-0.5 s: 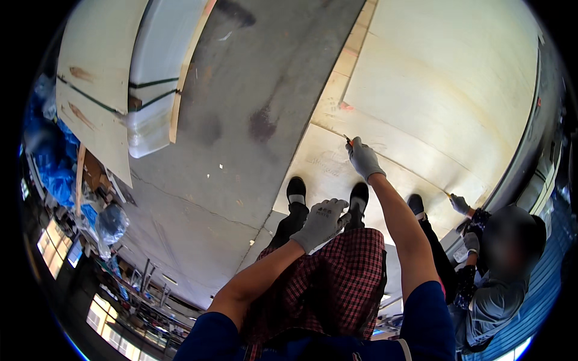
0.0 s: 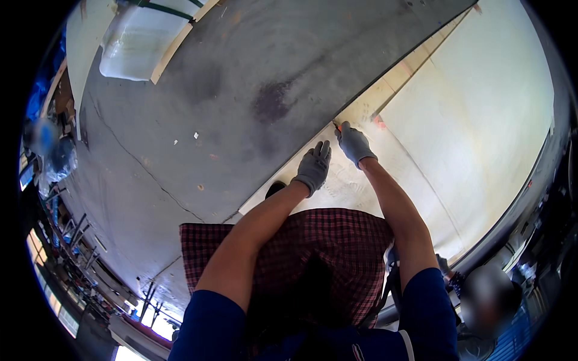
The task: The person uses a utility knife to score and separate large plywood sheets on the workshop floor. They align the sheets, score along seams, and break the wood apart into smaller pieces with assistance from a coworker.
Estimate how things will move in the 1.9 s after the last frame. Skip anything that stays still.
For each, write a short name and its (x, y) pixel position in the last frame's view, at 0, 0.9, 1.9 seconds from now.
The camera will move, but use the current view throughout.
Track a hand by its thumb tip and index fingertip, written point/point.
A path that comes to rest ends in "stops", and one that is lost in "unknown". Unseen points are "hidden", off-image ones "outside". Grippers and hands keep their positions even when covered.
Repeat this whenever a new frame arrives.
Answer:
orange utility knife: (338, 128) (340, 123) (377, 171)
left hand: (323, 166)/(328, 149) (328, 149)/(327, 136) (328, 140)/(322, 137)
right hand: (338, 131)/(345, 131) (340, 129)/(348, 125) (377, 173)/(383, 172)

